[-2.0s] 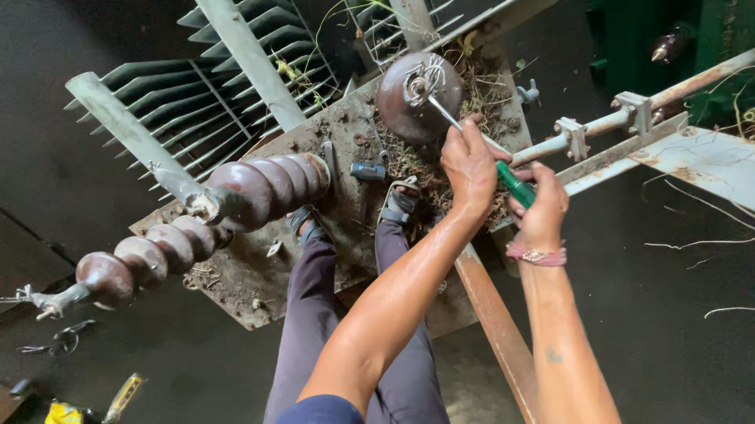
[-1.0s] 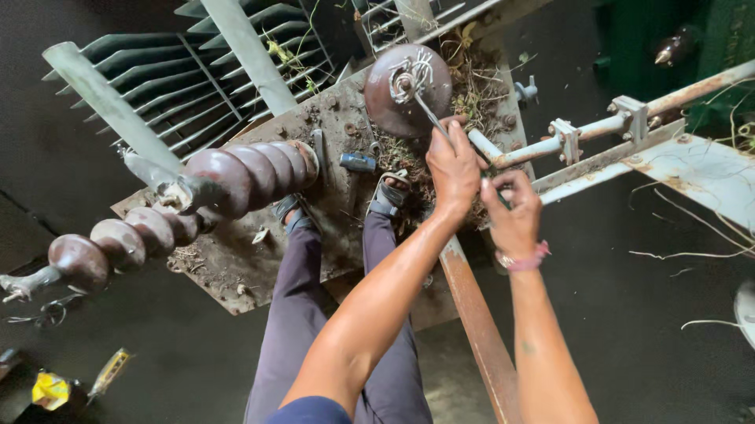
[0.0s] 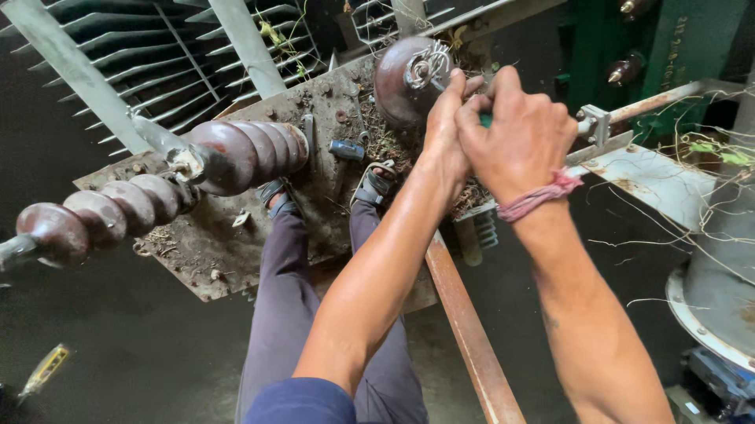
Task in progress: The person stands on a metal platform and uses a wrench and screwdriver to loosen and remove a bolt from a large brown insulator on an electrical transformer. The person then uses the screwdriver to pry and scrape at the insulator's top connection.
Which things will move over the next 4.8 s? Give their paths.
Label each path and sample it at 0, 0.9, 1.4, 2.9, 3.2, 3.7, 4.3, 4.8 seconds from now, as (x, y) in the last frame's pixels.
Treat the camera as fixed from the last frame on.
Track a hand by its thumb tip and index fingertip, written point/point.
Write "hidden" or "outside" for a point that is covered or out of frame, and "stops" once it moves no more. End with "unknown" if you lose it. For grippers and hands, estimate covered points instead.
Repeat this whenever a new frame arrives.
green-handled screwdriver: (467, 107) (471, 135) (463, 141) (460, 133) (470, 113) (471, 123) (447, 128) (453, 123)
left hand: (453, 83)/(479, 88) (467, 104)/(493, 108) (475, 112)/(489, 115) (469, 104)/(485, 115) (466, 88)/(483, 86) (468, 94)/(479, 94) (451, 113)/(458, 111) (456, 98)/(464, 104)
right hand: (471, 102)/(499, 102) (489, 156)/(510, 157) (497, 172)/(499, 201) (494, 160)/(500, 188) (500, 125)/(517, 145) (501, 131)/(519, 156) (471, 147)/(481, 169) (484, 144)/(479, 162)

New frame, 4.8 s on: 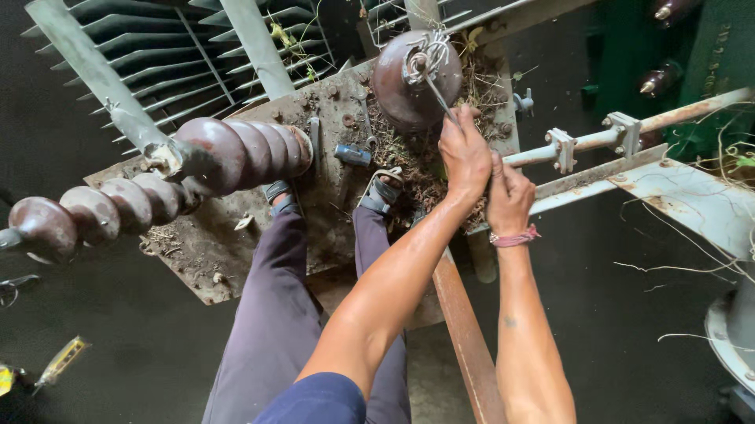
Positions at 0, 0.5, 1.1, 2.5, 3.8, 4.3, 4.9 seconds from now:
green-handled screwdriver: (461, 130) (446, 114) (426, 146) (454, 139) (432, 132) (546, 61) (470, 97)
left hand: (464, 102)/(475, 109) (456, 85)/(465, 99) (427, 143)/(430, 117) (456, 119)/(456, 139) (436, 123)/(434, 141) (423, 169)/(426, 177) (406, 199)/(407, 204)
right hand: (495, 152)/(490, 172) (452, 138)/(456, 142) (413, 212)/(400, 206) (462, 176)/(472, 175) (418, 164)/(420, 155) (568, 89)/(589, 84) (474, 107)/(488, 116)

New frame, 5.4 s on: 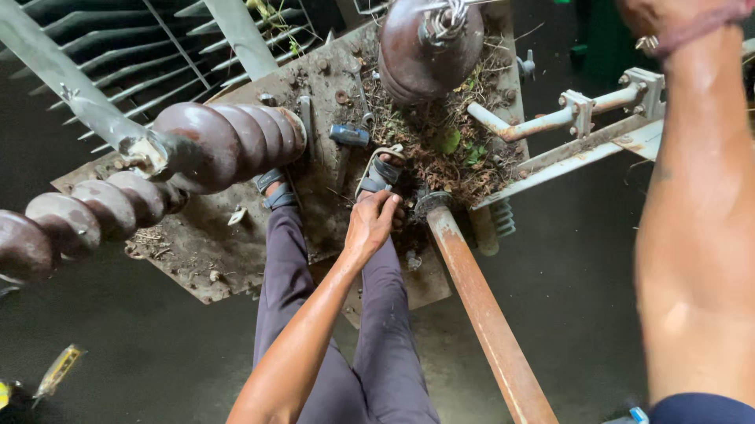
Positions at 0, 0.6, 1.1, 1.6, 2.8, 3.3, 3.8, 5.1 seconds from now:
green-handled screwdriver: (507, 2) (517, 120) (516, 125) (471, 116) (452, 116) (430, 130) (429, 166) (358, 284)
tangle of silver wire: (446, 18) (446, 18) (446, 18) (446, 18) hidden hidden (409, 6) hidden
left hand: (394, 195)/(397, 202) (396, 179)/(402, 183) (366, 186)/(374, 190) (362, 180)/(369, 186) unknown
right hand: (583, 8)/(608, 34) (528, 144)/(552, 162) (522, 149)/(554, 169) (474, 147)/(468, 171) (460, 142)/(448, 161) (438, 155)/(413, 175) (433, 208)/(410, 218) (352, 305)/(369, 314)

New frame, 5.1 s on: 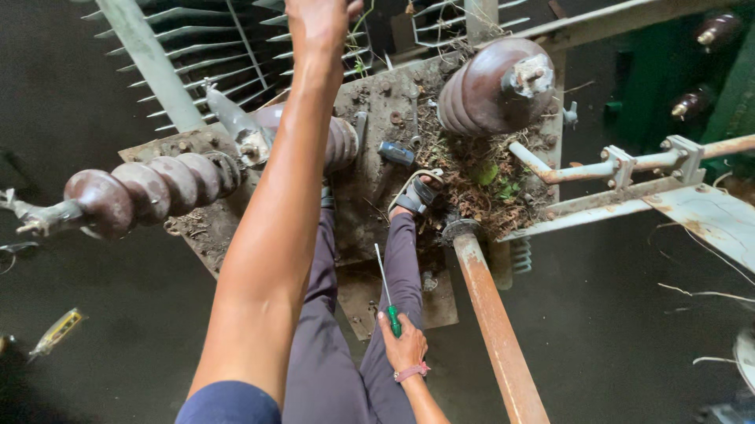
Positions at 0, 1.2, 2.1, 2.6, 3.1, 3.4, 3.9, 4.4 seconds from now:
green-handled screwdriver: (387, 292) (388, 294) (395, 302) (391, 296) (393, 293) (400, 291) (413, 293) (488, 250)
left hand: outside (512, 103)/(525, 61) (512, 109)/(520, 74) (521, 96)/(528, 87) unknown
right hand: (379, 311)/(392, 323) (376, 313)/(391, 329) (382, 318)/(397, 334) (379, 318)/(396, 336) (381, 313)/(395, 331) (388, 314)/(404, 334) (405, 316)/(417, 332) (490, 280)/(477, 289)

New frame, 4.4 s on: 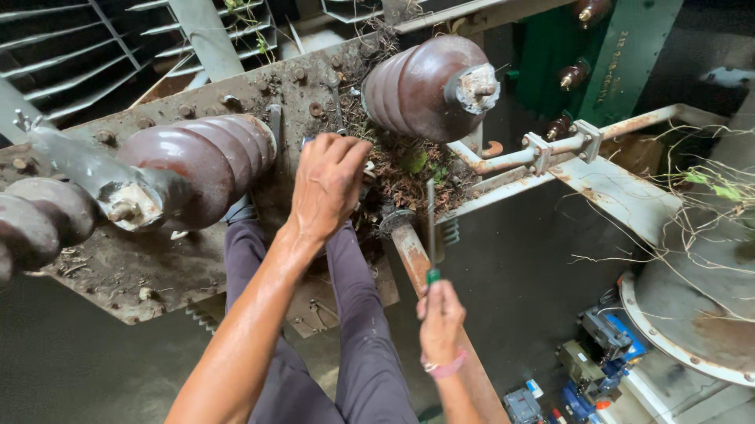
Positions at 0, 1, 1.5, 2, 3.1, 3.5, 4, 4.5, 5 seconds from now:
green-handled screwdriver: (432, 253) (548, 209) (483, 187) (314, 179) hidden hidden hidden hidden hidden
flat steel chisel: (275, 127) (275, 127) (275, 127) (275, 127) (314, 191) (481, 219) (497, 124) (505, 114) (533, 123)
left hand: (358, 164)/(366, 143) (335, 216)/(334, 202) (355, 225)/(354, 213) (297, 264)/(296, 254) (305, 222)/(305, 208) (438, 125)/(442, 44) (444, 101)/(451, 41) stops
right hand: (438, 285)/(425, 294) (556, 206)/(511, 204) (474, 215)/(440, 221) (311, 198)/(322, 205) (290, 210)/(304, 208) (458, 234)/(414, 228) (495, 160)/(440, 161) (498, 153)/(446, 164) (514, 151)/(465, 156)

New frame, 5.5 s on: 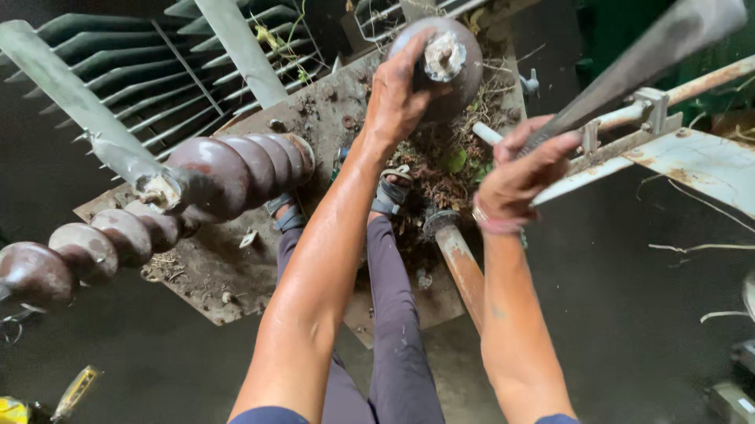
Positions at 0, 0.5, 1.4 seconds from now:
flat steel chisel: (613, 85) (550, 29) (589, 26)
right hand: (539, 110)/(497, 124) (547, 78)/(504, 114) (575, 75)/(533, 109)

